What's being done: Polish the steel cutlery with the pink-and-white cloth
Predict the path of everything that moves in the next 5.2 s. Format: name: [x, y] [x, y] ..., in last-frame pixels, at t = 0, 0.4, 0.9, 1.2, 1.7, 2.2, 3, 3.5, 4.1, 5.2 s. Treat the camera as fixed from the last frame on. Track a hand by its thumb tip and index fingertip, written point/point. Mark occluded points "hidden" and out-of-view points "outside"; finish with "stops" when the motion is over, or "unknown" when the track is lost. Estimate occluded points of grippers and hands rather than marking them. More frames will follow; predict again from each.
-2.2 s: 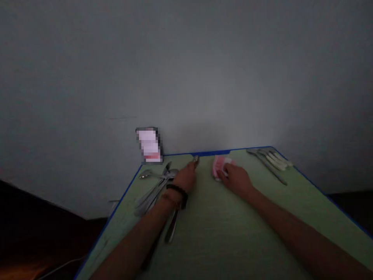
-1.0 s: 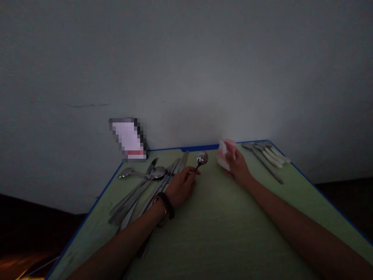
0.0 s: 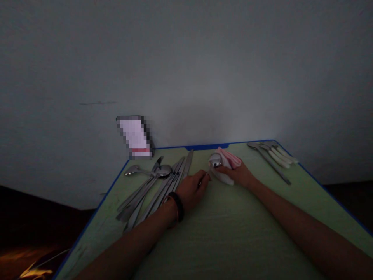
small steel spoon: [208, 173] [208, 171] [204, 163] [203, 163] [204, 163] [202, 163] [201, 163] [206, 167] [208, 169] [208, 164]
pink-and-white striped cloth: [225, 165] [227, 154] [221, 160] [226, 151] [220, 165] [220, 162] [208, 169] [217, 158] [215, 158] [216, 153]
left hand: [209, 177]/[211, 181] [209, 178]/[211, 180] [203, 171]/[207, 168] stops
right hand: [218, 169]/[216, 152] [239, 145]/[227, 144] [228, 150]/[219, 147] [233, 150]/[225, 147] [224, 161]/[223, 155] [226, 155]/[224, 150] [215, 169]/[219, 163] [231, 155]/[226, 154] [223, 160]/[220, 157] [224, 160]/[220, 154]

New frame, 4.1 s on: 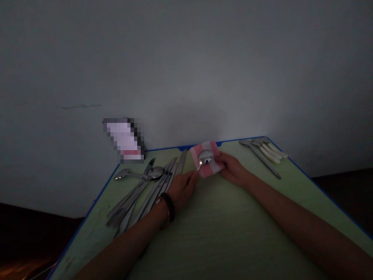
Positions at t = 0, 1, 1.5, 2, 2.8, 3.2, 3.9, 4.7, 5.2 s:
small steel spoon: [199, 169] [200, 164] [202, 173] [207, 175] [202, 164] [205, 175] [206, 176] [203, 179] [203, 180]
pink-and-white striped cloth: [207, 158] [208, 153] [207, 159] [214, 156] [210, 151] [213, 156] [217, 156] [210, 161] [210, 161]
left hand: [200, 174]/[196, 189] [197, 170]/[199, 178] [205, 179]/[203, 186] [205, 183]/[205, 190] [199, 174]/[201, 185] [203, 181]/[201, 191] [204, 185]/[199, 196] [208, 185]/[197, 198] [207, 192]/[193, 203]
right hand: [215, 159]/[212, 156] [215, 159]/[212, 153] [209, 164]/[207, 158] [222, 148]/[215, 159] [227, 150]/[221, 149] [213, 157]/[214, 154] [215, 157]/[214, 153] [212, 156]/[212, 155] unknown

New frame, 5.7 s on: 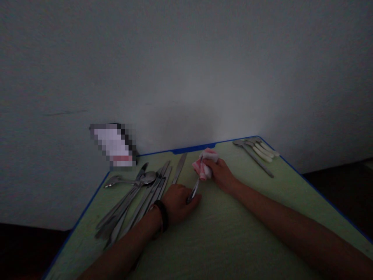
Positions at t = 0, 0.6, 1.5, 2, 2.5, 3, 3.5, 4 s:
small steel spoon: [196, 185] [197, 184] [200, 179] [197, 175] [201, 177] stops
pink-and-white striped cloth: [204, 163] [206, 162] [210, 160] [208, 161] [206, 163] [205, 164] [210, 158] hidden
left hand: [201, 196]/[187, 207] [200, 197]/[189, 208] [200, 190]/[196, 198] [196, 182]/[198, 180] [200, 186]/[197, 196] [199, 186]/[196, 194] [199, 187]/[191, 205] [199, 188]/[188, 205]

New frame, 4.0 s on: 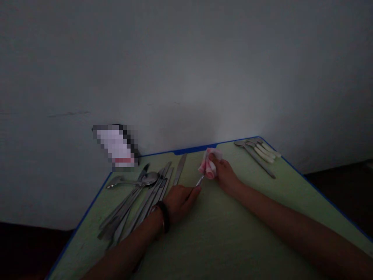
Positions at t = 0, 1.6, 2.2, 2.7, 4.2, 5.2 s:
pink-and-white striped cloth: hidden [205, 165] [210, 159] [203, 165] hidden [206, 160]
left hand: [200, 189]/[190, 206] [200, 188]/[192, 202] [199, 189]/[197, 197] [199, 188]/[195, 200] [198, 185]/[188, 208] [197, 183]/[188, 205]

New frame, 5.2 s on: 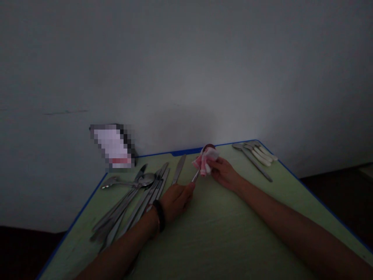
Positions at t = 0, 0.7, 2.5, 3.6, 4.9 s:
small steel spoon: [196, 176] [200, 183] [200, 180] [188, 167] [187, 167]
pink-and-white striped cloth: [205, 161] [207, 163] [210, 159] [202, 154] [199, 156]
left hand: [195, 184]/[185, 206] [200, 194]/[188, 210] [199, 195]/[195, 205] [186, 171]/[188, 183] [185, 171]/[192, 175]
right hand: [207, 162]/[207, 160] [207, 161]/[205, 162] [209, 156]/[207, 159] [206, 150]/[200, 154] [201, 153]/[200, 151]

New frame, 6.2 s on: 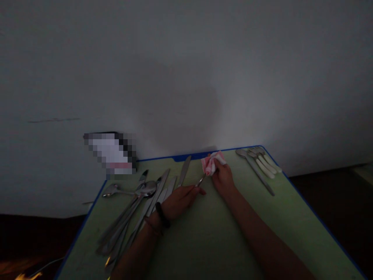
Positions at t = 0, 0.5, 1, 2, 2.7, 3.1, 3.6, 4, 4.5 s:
pink-and-white striped cloth: [212, 163] [203, 168] [210, 164] [210, 161] [213, 163] [213, 163] [210, 166] [206, 167] [209, 163]
right hand: [213, 159]/[213, 157] [207, 162]/[205, 161] [210, 160]/[210, 156] [220, 154]/[215, 153] [221, 155]/[211, 157] [222, 153]/[211, 153] [213, 158]/[205, 164] [209, 159]/[202, 166] [212, 156]/[207, 157]

